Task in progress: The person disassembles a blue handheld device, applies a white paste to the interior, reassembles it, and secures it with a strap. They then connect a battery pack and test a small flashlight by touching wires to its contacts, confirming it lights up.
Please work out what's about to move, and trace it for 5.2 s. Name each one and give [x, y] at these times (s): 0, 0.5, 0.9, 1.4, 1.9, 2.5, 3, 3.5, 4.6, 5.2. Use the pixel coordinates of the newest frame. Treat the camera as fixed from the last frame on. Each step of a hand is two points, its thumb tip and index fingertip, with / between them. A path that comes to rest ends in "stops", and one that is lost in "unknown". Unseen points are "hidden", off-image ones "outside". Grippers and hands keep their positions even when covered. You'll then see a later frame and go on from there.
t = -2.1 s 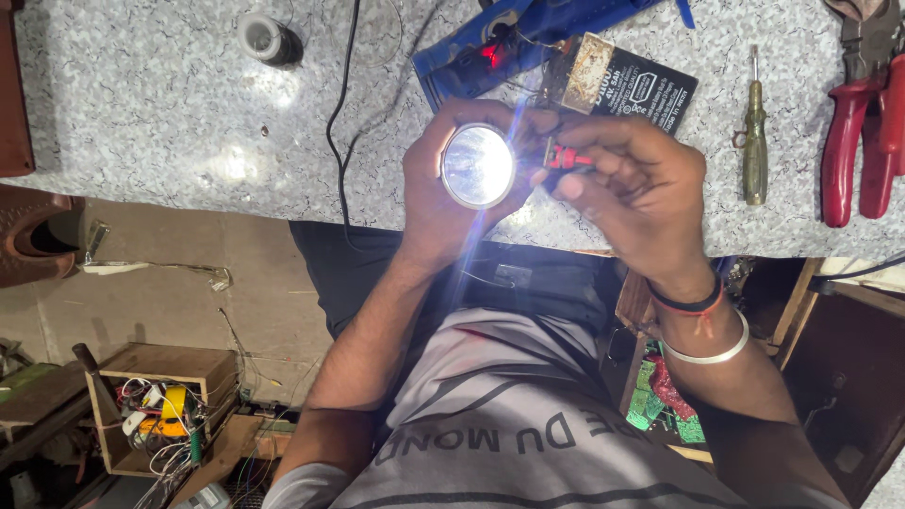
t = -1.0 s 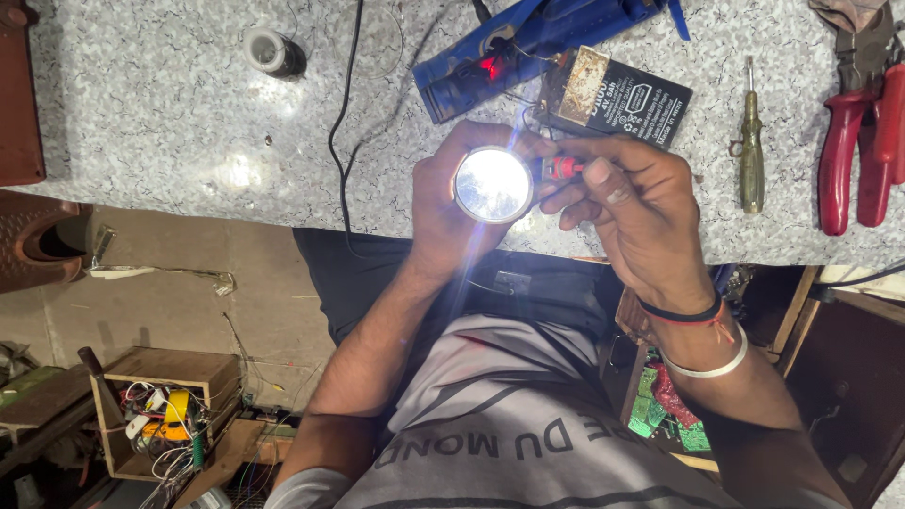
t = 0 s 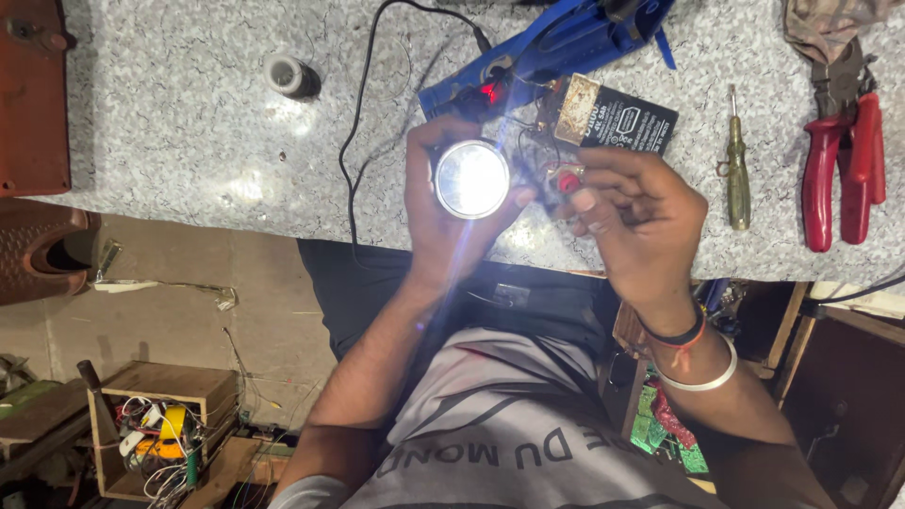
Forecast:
silver LED reflector lamp: [471, 180] [485, 167] [481, 174] [501, 184] [527, 182] [518, 189] [537, 199] [532, 193] stops
small red toggle switch: [567, 181] [597, 161] [609, 148] hidden hidden hidden hidden hidden hidden hidden
black charger cable with plug: [349, 136] [349, 136] [349, 136] [349, 136] [349, 136] [348, 135] [356, 161] [355, 163] [404, 151] [404, 151]
left hand: [532, 192]/[474, 135] [529, 183]/[497, 123] [529, 171]/[459, 109] [536, 207]/[455, 115] [457, 21]/outside [473, 51]/[492, 34] [472, 74]/[485, 42] [465, 71]/[482, 26] [461, 103]/[455, 78] [498, 186]/[494, 158]
right hand: [578, 192]/[585, 161] [592, 173]/[621, 133] [596, 165]/[632, 119] [521, 222]/[531, 162] [521, 198]/[528, 145] [524, 218]/[505, 153] [539, 224]/[536, 158] [537, 220]/[533, 161] [526, 205]/[528, 153] [527, 209]/[533, 155]

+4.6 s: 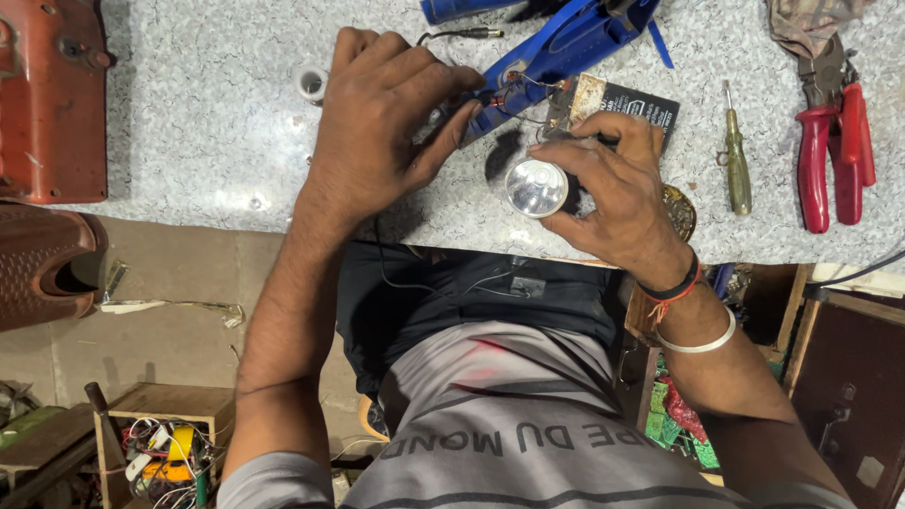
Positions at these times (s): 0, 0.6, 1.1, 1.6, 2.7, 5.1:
silver LED reflector lamp: [536, 187] [538, 190] [539, 190] [541, 190] [541, 189] [504, 197]
black charger cable with plug: [430, 35] [430, 35] [430, 35] [430, 35] [430, 35] [401, 162]
left hand: [471, 108]/[466, 85] [509, 186]/[503, 159] [512, 194]/[507, 177] [514, 199]/[508, 180] [512, 204]/[509, 181] [460, 21]/[455, 11]

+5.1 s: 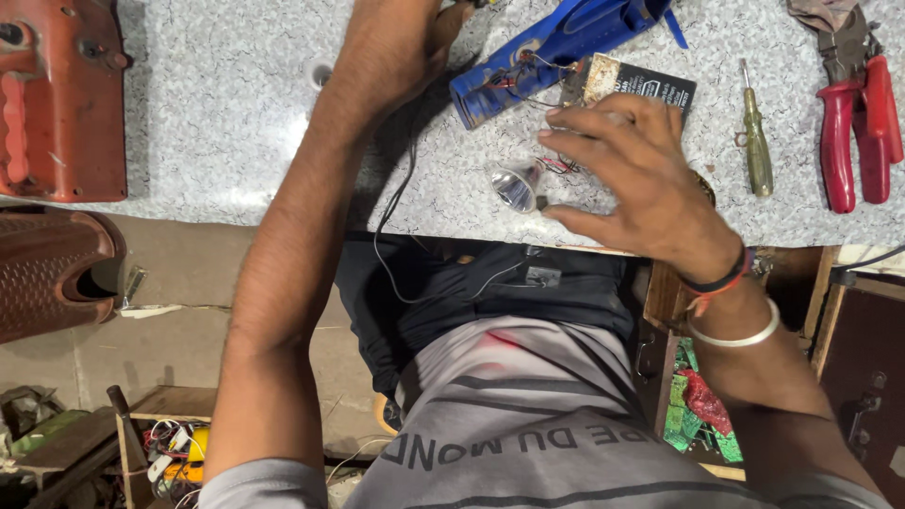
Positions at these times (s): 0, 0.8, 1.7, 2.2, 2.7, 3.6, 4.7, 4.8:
black charger cable with plug: [412, 158] [420, 156] [417, 152] [391, 147] [403, 189] [426, 156] [432, 129] [432, 129]
left hand: [468, 13]/[463, 3] [501, 28]/[524, 25] [507, 23]/[520, 35] outside [456, 56]/[470, 41] [500, 45]/[515, 42] [465, 9]/outside [467, 59]/[466, 39]
right hand: [552, 212]/[549, 137] [572, 50]/[574, 10] [556, 49]/[570, 17] [576, 47]/[580, 17] [571, 48]/[574, 19] [561, 66]/[573, 30] [590, 163]/[592, 142] [597, 168]/[603, 146]

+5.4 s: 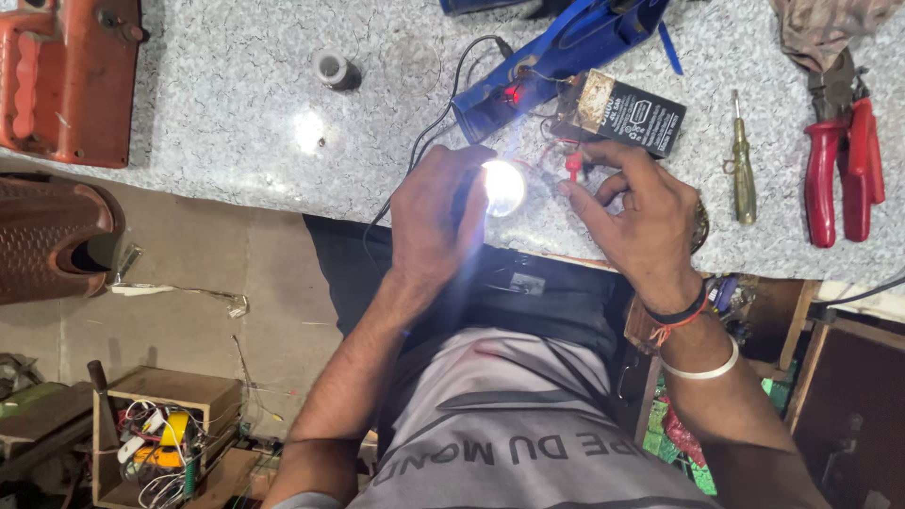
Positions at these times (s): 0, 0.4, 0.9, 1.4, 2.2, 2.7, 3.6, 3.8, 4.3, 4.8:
silver LED reflector lamp: [499, 188] [477, 174] [529, 197] [522, 194] [516, 186] [518, 191] [495, 184] [473, 190] [456, 205] [476, 212]
left hand: [481, 178]/[484, 157] [469, 164]/[461, 150] [559, 198]/[562, 148] [556, 189]/[556, 149] [551, 181]/[551, 159] [544, 187]/[552, 157] [503, 157]/[504, 152] [480, 167]/[481, 149] [457, 192]/[451, 165] [526, 220]/[509, 168]
right hand: [567, 186]/[595, 147] [571, 185]/[591, 131] [581, 193]/[582, 147] [566, 201]/[575, 154] [563, 207]/[575, 156] [556, 202]/[570, 158] [573, 197]/[597, 151] [590, 188]/[610, 151] [616, 170]/[611, 151] [548, 201]/[574, 148]

